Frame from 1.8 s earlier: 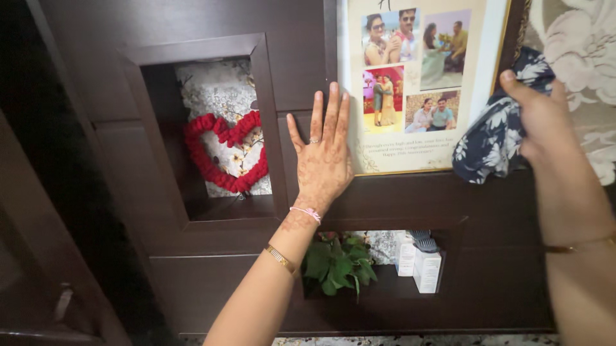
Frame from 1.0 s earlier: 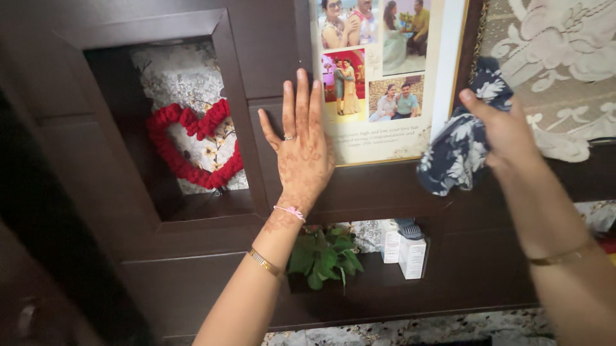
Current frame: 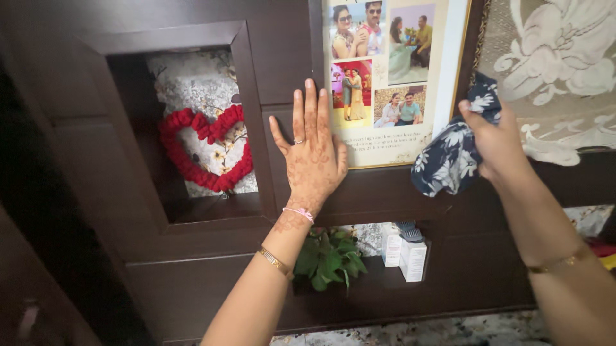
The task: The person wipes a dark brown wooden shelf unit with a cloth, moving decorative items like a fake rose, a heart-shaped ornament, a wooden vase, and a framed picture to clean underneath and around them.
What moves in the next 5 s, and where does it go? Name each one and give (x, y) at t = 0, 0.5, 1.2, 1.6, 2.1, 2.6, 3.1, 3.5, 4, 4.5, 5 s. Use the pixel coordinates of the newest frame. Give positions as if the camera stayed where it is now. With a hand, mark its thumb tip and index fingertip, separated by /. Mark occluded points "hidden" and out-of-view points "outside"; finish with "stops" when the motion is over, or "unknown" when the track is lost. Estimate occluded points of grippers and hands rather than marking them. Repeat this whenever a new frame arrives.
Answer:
navy floral cloth: (455, 144) (481, 155) (446, 193) (574, 186) outside outside (605, 157) outside outside outside outside
left hand: (338, 144)/(320, 90) (339, 174)/(313, 129) (446, 220)/(448, 178) (582, 218)/(580, 176) outside (599, 171)/(582, 139) (570, 170)/(540, 148) outside outside outside outside
right hand: (461, 102)/(464, 95) (486, 152)/(545, 146) (443, 210)/(441, 193) (577, 194)/(570, 169) outside outside (592, 177)/(615, 144) outside outside outside outside

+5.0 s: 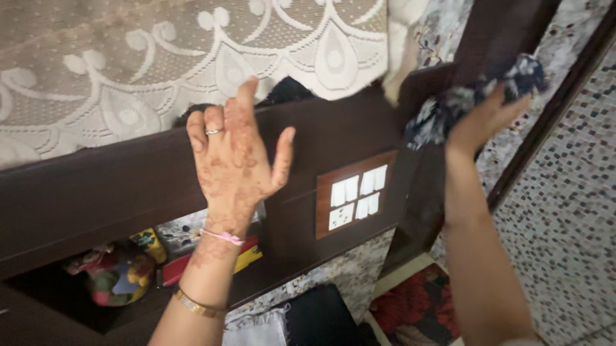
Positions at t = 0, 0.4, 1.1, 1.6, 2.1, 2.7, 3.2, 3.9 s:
navy floral cloth: (472, 98) (285, 149) (410, 186) (403, 194) (325, 255) (322, 229) (342, 274) (276, 274)
left hand: (290, 132)/(249, 81) (272, 140)/(258, 99) (279, 147)/(250, 98) (284, 155)/(258, 109) (291, 205)/(291, 170) (292, 235)/(261, 200) (288, 261)/(271, 229) (212, 280)/(179, 250)
right hand: (504, 86)/(519, 79) (279, 172)/(283, 140) (397, 189)/(416, 175) (399, 196)/(415, 181) (331, 272)/(334, 253) (305, 249)/(304, 227) (359, 278)/(348, 269) (297, 282)/(283, 270)

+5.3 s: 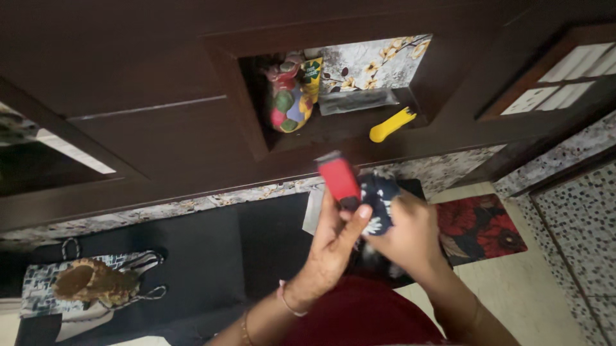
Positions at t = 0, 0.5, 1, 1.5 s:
navy floral cloth: (379, 210) (320, 230) (379, 206) (339, 265)
red hair trimmer: (341, 185) (331, 215) (321, 244) (310, 247)
left hand: (367, 213)/(349, 171) (330, 223)/(349, 220) (319, 217)/(343, 202) (318, 258)/(316, 238)
right hand: (353, 213)/(369, 188) (339, 267)/(339, 245) (391, 172)/(387, 166) (324, 249)/(325, 240)

